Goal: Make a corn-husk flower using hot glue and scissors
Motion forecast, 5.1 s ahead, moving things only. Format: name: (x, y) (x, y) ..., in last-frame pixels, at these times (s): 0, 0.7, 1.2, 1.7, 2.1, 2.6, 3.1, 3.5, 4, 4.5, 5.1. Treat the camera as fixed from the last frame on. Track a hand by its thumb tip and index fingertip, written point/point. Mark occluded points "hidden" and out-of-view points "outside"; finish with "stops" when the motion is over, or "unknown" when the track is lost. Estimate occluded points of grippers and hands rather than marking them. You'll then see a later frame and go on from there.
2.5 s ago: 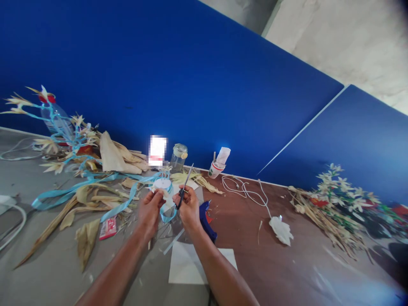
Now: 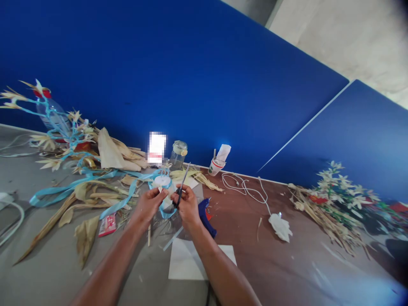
black-handled scissors: (181, 188) (169, 199) (163, 202) (162, 202) (162, 202) (161, 204) (179, 193) (183, 190) (181, 189) (188, 184) (167, 198)
small corn-husk flower: (161, 190) (153, 185) (150, 184) (149, 184) (148, 184) (147, 184) (154, 188) (163, 192) (161, 191) (171, 199) (155, 187)
left hand: (170, 190)/(167, 197) (161, 187)/(158, 192) (159, 186)/(156, 190) (159, 187)/(155, 191) (158, 187)/(155, 190) (156, 187)/(153, 190) (166, 189)/(160, 192) (174, 193)/(169, 196) (170, 192)/(165, 197) (176, 200)/(168, 206) (164, 188)/(161, 193)
right hand: (170, 193)/(178, 187) (160, 209)/(164, 201) (158, 215)/(159, 207) (156, 217)/(157, 208) (156, 216)/(157, 208) (156, 215)/(157, 210) (168, 200)/(174, 191) (173, 196)/(181, 187) (173, 197)/(179, 186) (179, 192)/(186, 183) (161, 209)/(163, 198)

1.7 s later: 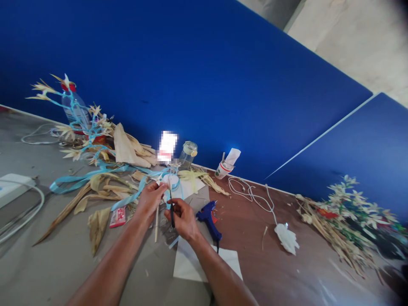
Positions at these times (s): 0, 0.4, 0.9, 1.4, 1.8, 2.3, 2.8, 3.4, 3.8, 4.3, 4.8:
black-handled scissors: (171, 200) (171, 200) (170, 201) (188, 192) (193, 190) (191, 189) (198, 185) (177, 197) stops
small corn-husk flower: (161, 181) (159, 180) (159, 181) (166, 185) (174, 190) (171, 188) (180, 197) (166, 185) stops
left hand: (170, 184)/(166, 188) (169, 184)/(166, 188) (167, 184)/(164, 187) (177, 188)/(171, 190) (185, 192)/(179, 194) (180, 191)/(175, 195) (186, 199)/(177, 204) (175, 186)/(171, 190) stops
right hand: (165, 213)/(167, 205) (166, 212)/(166, 205) (166, 212)/(166, 207) (178, 199)/(184, 190) (183, 195)/(190, 187) (182, 196)/(188, 186) (189, 191)/(195, 183) (170, 206)/(173, 196) stops

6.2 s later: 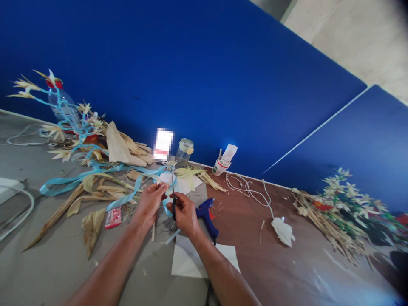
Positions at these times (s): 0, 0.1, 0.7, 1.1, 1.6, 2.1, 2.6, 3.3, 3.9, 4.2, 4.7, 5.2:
black-handled scissors: (173, 196) (175, 195) (174, 196) (174, 196) (183, 190) (171, 197) (170, 197) (170, 198) (169, 198) (170, 199) (169, 199) (179, 194)
right hand: (167, 205)/(169, 198) (169, 204)/(170, 197) (168, 206)/(168, 199) (168, 204)/(170, 197) (177, 195)/(179, 189) (166, 206)/(165, 198) (166, 207)/(165, 199) (165, 208)/(164, 198) (168, 208)/(164, 199) (165, 208)/(163, 198) (168, 210)/(164, 199) (173, 199)/(174, 195)

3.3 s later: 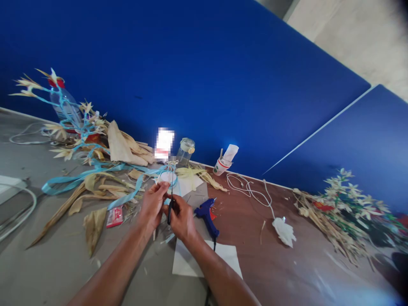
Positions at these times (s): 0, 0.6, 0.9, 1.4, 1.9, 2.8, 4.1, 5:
black-handled scissors: (171, 198) (171, 198) (172, 199) (171, 198) (180, 194) (184, 197) (205, 200) (205, 200)
small corn-husk flower: (163, 184) (163, 184) (161, 183) (162, 183) (160, 182) (167, 186) (185, 189) (186, 189)
left hand: (172, 183)/(166, 187) (173, 183)/(166, 188) (172, 182)/(166, 187) (173, 182)/(166, 188) (173, 183)/(166, 186) (177, 187)/(171, 195) (182, 193)/(183, 198) (183, 192)/(183, 190)
right hand: (166, 207)/(165, 197) (170, 208)/(165, 199) (166, 208)/(165, 198) (169, 209)/(165, 199) (174, 199)/(175, 194) (182, 202)/(185, 204) (194, 184)/(195, 187) (193, 185)/(195, 188)

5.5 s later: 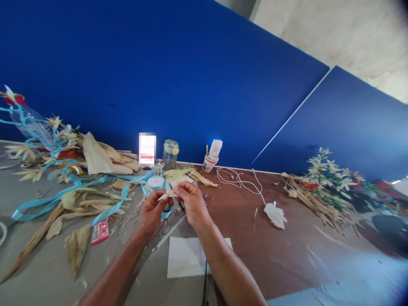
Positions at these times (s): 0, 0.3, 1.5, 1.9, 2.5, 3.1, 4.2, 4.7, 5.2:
small corn-husk flower: (168, 194) (170, 193) (168, 195) (169, 196) (167, 197) (157, 192) (157, 198) stops
blue hot glue gun: (205, 197) (205, 197) (205, 197) (205, 197) (205, 197) (205, 197) (205, 197) (195, 213) (200, 204)
left hand: (169, 196)/(168, 196) (169, 197)/(168, 192) (171, 199)/(170, 196) (171, 201)/(170, 197) (168, 200)/(169, 199) (163, 194)/(162, 193) (161, 192)/(158, 197) stops
right hand: (175, 187)/(177, 191) (175, 188)/(177, 192) (173, 189)/(175, 193) (173, 192)/(175, 193) (172, 191)/(175, 195) (174, 190)/(176, 193) (177, 200)/(175, 194) (196, 224)/(202, 210) (202, 210)/(200, 204)

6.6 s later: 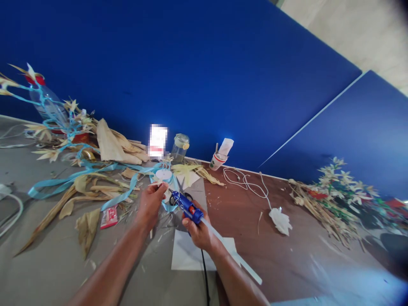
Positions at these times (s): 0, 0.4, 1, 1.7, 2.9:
blue hot glue gun: (189, 208) (189, 209) (190, 209) (188, 210) (206, 204)
right hand: (183, 218)/(184, 221) (182, 218)/(184, 221) (185, 218)/(186, 223) (183, 219)/(185, 225) (207, 213)/(210, 205)

